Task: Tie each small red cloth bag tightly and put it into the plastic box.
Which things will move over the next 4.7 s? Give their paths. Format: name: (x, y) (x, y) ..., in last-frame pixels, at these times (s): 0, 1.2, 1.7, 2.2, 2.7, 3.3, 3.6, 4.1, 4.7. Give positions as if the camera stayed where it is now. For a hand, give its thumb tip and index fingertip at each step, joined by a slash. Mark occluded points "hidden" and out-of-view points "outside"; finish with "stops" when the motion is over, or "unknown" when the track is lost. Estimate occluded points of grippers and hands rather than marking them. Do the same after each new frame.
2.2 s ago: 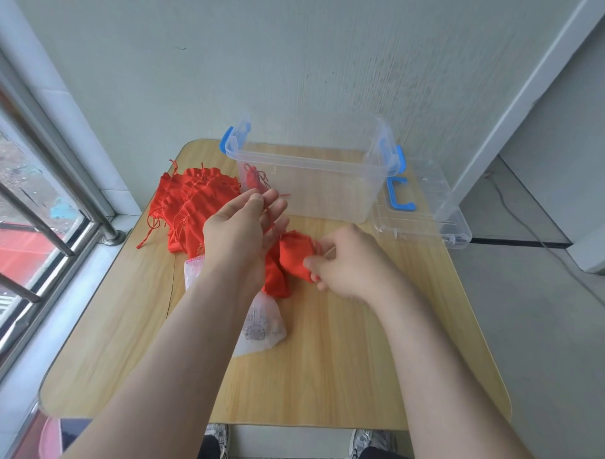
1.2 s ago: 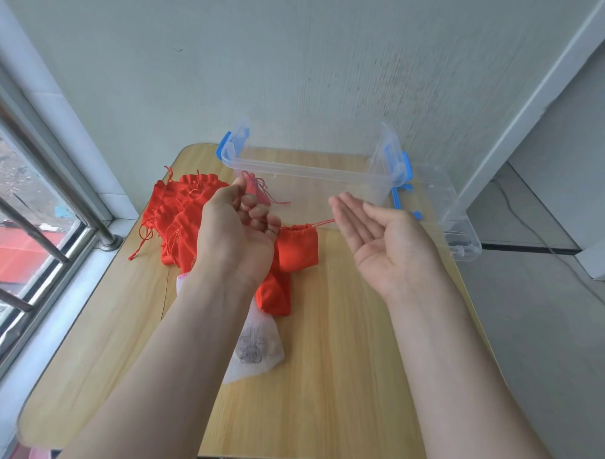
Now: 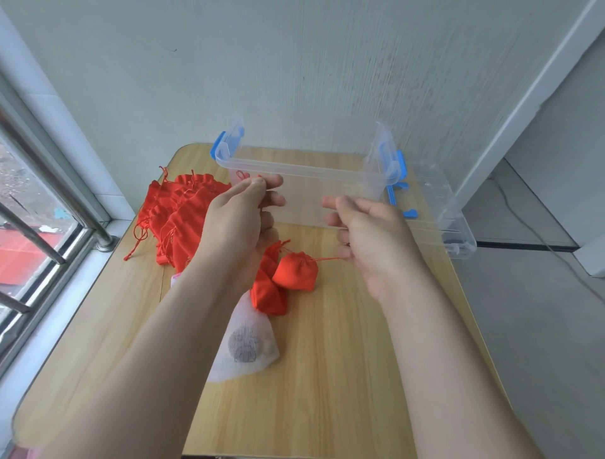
small red drawstring bag: (296, 272) (306, 289) (302, 281) (295, 273) (292, 265) (327, 254) (333, 259) (324, 263) (319, 257)
left hand: (260, 183)/(283, 182) (320, 232)/(319, 242) (314, 224)/(320, 239) (312, 221)/(310, 233) (303, 238)/(291, 207) (309, 232)/(327, 229) (311, 214)/(327, 232) (311, 219)/(320, 235) (287, 214)/(296, 241)
right hand: (340, 201)/(322, 206) (344, 171)/(337, 182) (329, 184)/(340, 165) (304, 228)/(298, 212) (325, 222)/(312, 225) (329, 223)/(343, 226) (332, 218)/(342, 223) (325, 217)/(345, 224) (351, 231)/(341, 234)

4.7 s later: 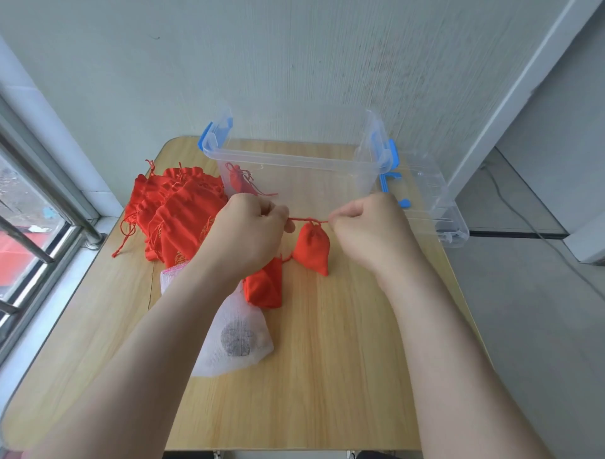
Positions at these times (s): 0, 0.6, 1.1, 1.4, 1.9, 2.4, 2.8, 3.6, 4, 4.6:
small red drawstring bag: (312, 248) (311, 242) (326, 267) (322, 257) (301, 234) (297, 241) (300, 256) (294, 261) (287, 264) (293, 267)
left hand: (278, 205)/(287, 232) (274, 229)/(292, 242) (321, 242)/(300, 266) (306, 236)/(298, 253) (283, 200)/(281, 225) (282, 190)/(284, 201) (294, 201)/(302, 219) (305, 217)/(309, 223) (287, 222)/(291, 234) (302, 231)/(308, 240)
right hand: (343, 221)/(333, 224) (353, 232)/(335, 235) (337, 238)/(330, 249) (351, 229)/(355, 235) (320, 210)/(345, 227) (310, 209)/(324, 226) (314, 203)/(302, 204) (320, 210)/(318, 226) (326, 223)/(322, 236) (317, 208)/(330, 239)

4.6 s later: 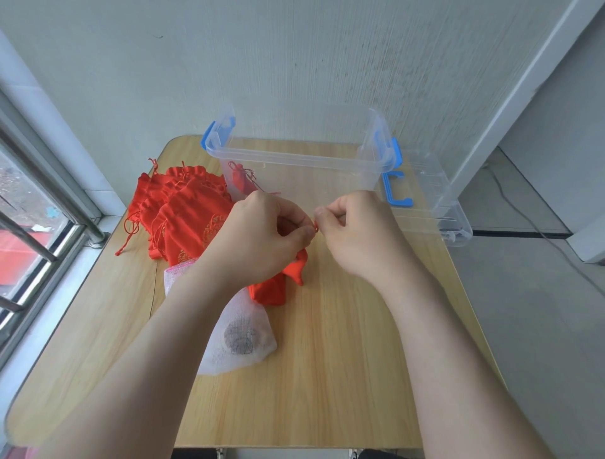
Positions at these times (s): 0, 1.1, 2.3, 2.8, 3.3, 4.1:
small red drawstring bag: (296, 266) (296, 247) (303, 242) (305, 263) (311, 243) (319, 236)
left hand: (305, 229)/(311, 239) (298, 203)/(303, 215) (313, 206)/(314, 203) (307, 218)/(318, 208) (304, 215)/(305, 209) (318, 210)/(316, 206)
right hand: (321, 207)/(333, 238) (316, 205)/(307, 198) (330, 215)/(314, 219) (331, 222)/(314, 221) (319, 226)/(313, 221) (324, 218)/(318, 214)

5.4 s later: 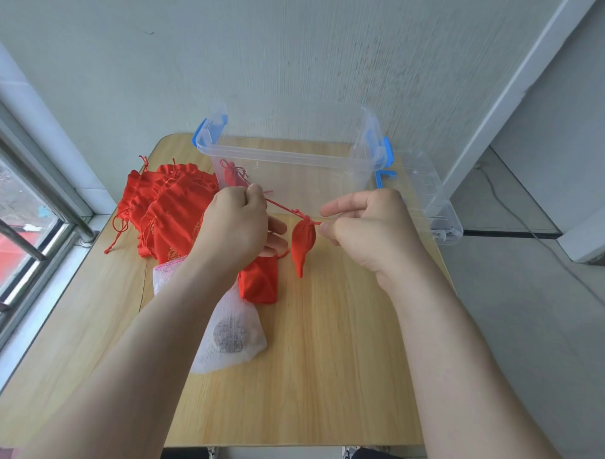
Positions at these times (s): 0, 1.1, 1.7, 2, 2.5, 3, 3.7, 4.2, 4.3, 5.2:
small red drawstring bag: (302, 243) (303, 217) (281, 175) (256, 123) (253, 99) (242, 185) stops
small red drawstring bag: (258, 281) (258, 281) (258, 281) (258, 281) (258, 281) (258, 281) (277, 271) (281, 280) (278, 289) (263, 262)
left hand: (250, 186)/(267, 212) (295, 217)/(298, 206) (191, 201)/(219, 175) (193, 217)/(217, 199) (194, 208)/(215, 193) (190, 179)/(185, 166) (219, 225)/(241, 214) (245, 236)/(279, 261) (244, 252)/(269, 264) (217, 212)/(247, 226)
right hand: (325, 229)/(322, 214) (325, 190)/(315, 189) (278, 187)/(302, 153) (253, 142)/(252, 110) (225, 123)/(238, 116) (247, 173)/(226, 174) (295, 275)/(278, 273) (298, 286)/(278, 276) (303, 288)/(277, 281) (320, 227)/(299, 258)

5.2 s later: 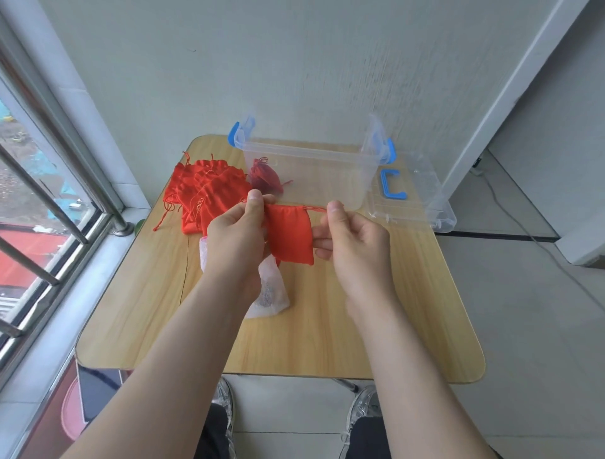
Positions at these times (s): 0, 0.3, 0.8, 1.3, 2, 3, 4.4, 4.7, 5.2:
small red drawstring bag: (289, 234) (290, 231) (313, 229) (306, 253) (305, 266) (316, 278) (296, 253) (304, 236) (316, 243)
left hand: (258, 190)/(279, 202) (256, 195)/(277, 197) (249, 195)/(273, 190) (261, 211)/(276, 199) (294, 192)/(314, 192) (323, 235)/(320, 243) (306, 230)/(307, 201) (298, 215)/(297, 197) (312, 225)/(322, 218)
right hand: (336, 203)/(320, 228) (337, 204)/(318, 210) (370, 220)/(356, 210) (366, 220)/(354, 213) (294, 200)/(285, 221) (340, 185)/(327, 197) (315, 218)/(307, 219) (321, 212)/(314, 216) (326, 211)/(319, 216)

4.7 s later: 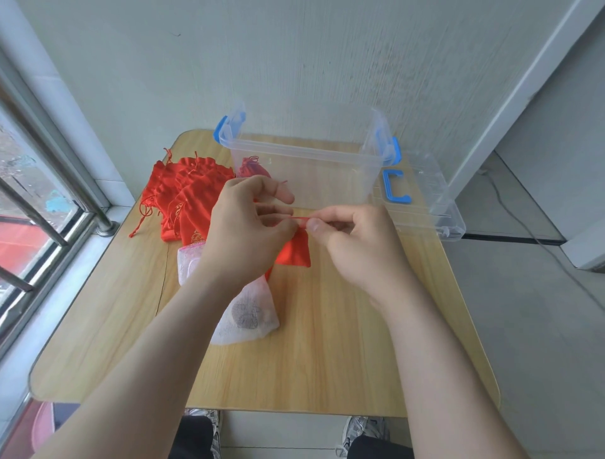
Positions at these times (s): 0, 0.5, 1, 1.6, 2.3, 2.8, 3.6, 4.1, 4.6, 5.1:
small red drawstring bag: (296, 248) (309, 256) (301, 254) (300, 254) (301, 255) (302, 256) (302, 231) (302, 249) (309, 267) (301, 265)
left hand: (290, 224)/(288, 204) (305, 237)/(317, 228) (281, 212)/(283, 236) (261, 225)/(268, 242) (289, 236)/(293, 251) (283, 225)/(287, 248) (293, 199)/(285, 209) (289, 199)/(289, 204) (296, 213)/(305, 222) (292, 221)/(297, 227)
right hand: (316, 221)/(308, 225) (322, 219)/(314, 225) (316, 218)/(310, 221) (340, 244)/(319, 234) (326, 242)/(308, 240) (327, 228)/(328, 254) (317, 214)/(329, 237) (319, 222)/(317, 226) (307, 211)/(303, 213) (317, 217)/(312, 225)

